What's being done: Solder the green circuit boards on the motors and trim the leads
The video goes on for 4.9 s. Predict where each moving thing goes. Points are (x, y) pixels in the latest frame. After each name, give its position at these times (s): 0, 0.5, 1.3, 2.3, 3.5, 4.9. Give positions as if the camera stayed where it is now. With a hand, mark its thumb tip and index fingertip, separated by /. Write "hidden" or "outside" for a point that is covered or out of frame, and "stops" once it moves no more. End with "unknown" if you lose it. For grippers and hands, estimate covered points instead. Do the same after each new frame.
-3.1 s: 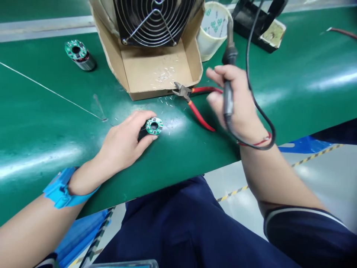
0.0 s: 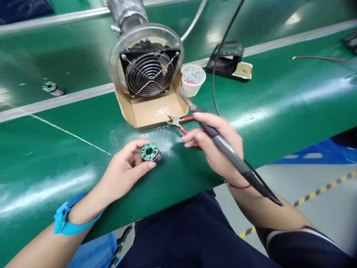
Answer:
grey soldering iron: (222, 145) (189, 149) (169, 150) (207, 171) (221, 116) (194, 149)
red-handled cutters: (182, 125) (182, 125) (182, 125) (182, 125) (182, 125) (178, 157)
motor with green circuit board: (150, 153) (164, 164) (158, 152) (156, 147) (155, 148) (157, 156)
thin solder wire: (70, 134) (70, 134) (70, 134) (100, 117) (96, 131) (96, 131)
right hand: (195, 135)/(193, 116) (165, 153)/(154, 130) (154, 158)/(151, 133) (180, 166)/(179, 159) (205, 113)/(199, 98) (190, 157)/(181, 150)

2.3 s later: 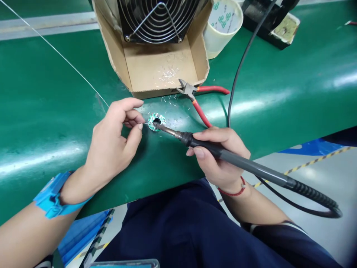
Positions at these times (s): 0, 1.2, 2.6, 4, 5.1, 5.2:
grey soldering iron: (234, 159) (264, 80) (206, 128) (238, 84) (221, 127) (218, 128)
red-handled cutters: (198, 97) (198, 97) (183, 137) (194, 103) stops
motor with green circuit board: (156, 122) (155, 123) (160, 133) outside hidden hidden
motor with green circuit board: hidden hidden hidden outside (159, 146) (161, 148)
thin solder wire: (61, 56) (62, 87) stops
left hand: (137, 127)/(145, 104) (153, 133)/(158, 107) (157, 138)/(153, 125) outside (175, 162)/(175, 132) (177, 163)/(178, 132)
right hand: (191, 149)/(192, 139) (238, 74)/(235, 46) (199, 138)/(188, 128) (219, 78)/(220, 55) (182, 134)/(166, 92) (178, 135)/(161, 95)

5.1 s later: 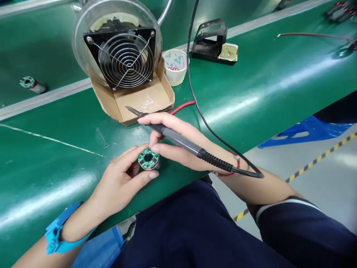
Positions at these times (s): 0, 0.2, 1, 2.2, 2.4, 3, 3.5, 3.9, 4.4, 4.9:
grey soldering iron: (177, 138) (176, 139) (152, 137) (199, 156) (198, 158) (195, 144) (198, 125) (191, 102) (199, 114) (191, 136)
red-handled cutters: (181, 108) (181, 108) (181, 108) (181, 108) (181, 108) (181, 108) (181, 108) (171, 121) (182, 128) (172, 147)
motor with green circuit board: (149, 159) (150, 161) (146, 140) (146, 140) (146, 140) (146, 141) (146, 141) (147, 141) (147, 148) (148, 150)
thin solder wire: (53, 140) (53, 140) (49, 138) (67, 140) (71, 139) (75, 139) stops
left hand: (158, 170)/(157, 146) (159, 170)/(158, 146) (140, 151)/(133, 127) (133, 148)/(136, 149) (137, 147)/(139, 146) (141, 149)/(144, 137) (141, 149)/(143, 136) (146, 148)/(147, 132) (149, 153)/(147, 142) (151, 154)/(147, 145)
right hand: (152, 148)/(136, 124) (150, 149)/(134, 127) (148, 143)/(134, 128) (171, 156)/(170, 146) (170, 158)/(168, 148) (171, 145)/(168, 139) (186, 121)/(183, 116) (177, 129)/(176, 100) (182, 139)/(185, 122) (187, 146)/(175, 140)

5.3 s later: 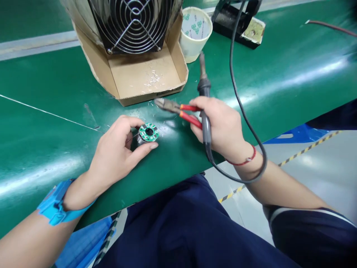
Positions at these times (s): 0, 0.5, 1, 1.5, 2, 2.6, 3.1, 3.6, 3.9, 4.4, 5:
grey soldering iron: (205, 108) (241, 114) (235, 144) (224, 145) (251, 115) (225, 93) (246, 104) (244, 103) (241, 104) (243, 101) (266, 101)
red-handled cutters: (180, 110) (178, 99) stops
motor with green circuit board: (147, 134) (141, 129) (140, 129) (141, 129) (140, 128) (142, 127) (144, 127) (144, 125) (144, 125) (146, 125) (148, 128)
left hand: (150, 141)/(144, 128) (146, 138)/(140, 123) (147, 136)/(140, 124) (147, 135)/(142, 125) (147, 137)/(140, 122) (147, 139)/(144, 123) (147, 137)/(149, 122) stops
right hand: (187, 117)/(186, 105) (211, 108)/(214, 78) (204, 150)/(184, 138) (205, 149)/(193, 143) (215, 119)/(204, 98) (205, 81)/(210, 70) (239, 99)/(217, 102) (240, 92)/(217, 98) (236, 94)/(217, 100) (236, 93)/(216, 98) (239, 91)/(221, 91)

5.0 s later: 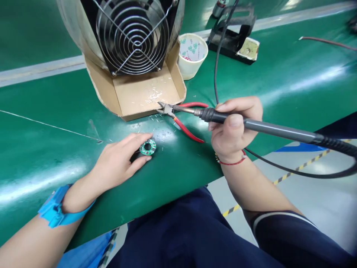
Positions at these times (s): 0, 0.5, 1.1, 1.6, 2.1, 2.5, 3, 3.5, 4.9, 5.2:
grey soldering iron: (259, 127) (203, 107) (210, 116) (208, 103) (227, 108) (269, 139) (200, 151) (184, 153) (160, 162) (147, 150)
motor with green circuit board: (147, 147) (148, 153) (20, 74) (14, 29) outside outside outside outside hidden hidden
motor with green circuit board: hidden hidden hidden (88, 47) (74, 84) (103, 136) (146, 169) (147, 178) (133, 155) (138, 150)
thin solder wire: (50, 126) (50, 126) (50, 126) (50, 126) (50, 126) (50, 126) (50, 126) (50, 126) (50, 126) (0, 143)
left hand: (148, 154)/(152, 137) (145, 150)/(148, 136) (55, 77)/(44, 71) (58, 43)/(39, 28) (86, 88)/(78, 76) (110, 144)/(108, 127) (149, 183)/(156, 154) (149, 190)/(158, 158) (134, 156)/(131, 147) (125, 154)/(122, 140)
right hand: (233, 117)/(217, 113) (193, 99)/(191, 79) (194, 101)/(194, 95) (197, 103)/(201, 98) (208, 97)/(211, 91) (219, 122)/(239, 93) (155, 160)/(138, 114) (142, 164)/(125, 129) (137, 163)/(128, 138) (143, 142)/(131, 140)

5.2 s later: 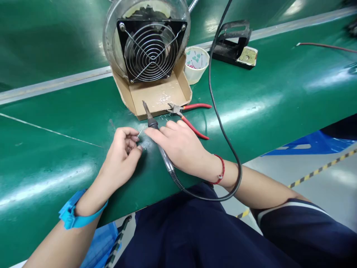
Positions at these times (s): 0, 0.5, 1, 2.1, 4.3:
grey soldering iron: (160, 143) (218, 146) (218, 142) (229, 99) (232, 152)
motor with green circuit board: (152, 143) (157, 138) (157, 138) (157, 138) (151, 140)
thin solder wire: (56, 132) (69, 99) (81, 112) (86, 129) (86, 129)
left hand: (140, 147)/(138, 135) (140, 147)/(147, 136) (140, 145)/(149, 136) (151, 146)/(155, 131) (156, 145)/(147, 134)
right hand: (157, 136)/(146, 135) (189, 141)/(185, 130) (191, 140)/(183, 137) (201, 101)/(206, 80) (213, 152)/(205, 146)

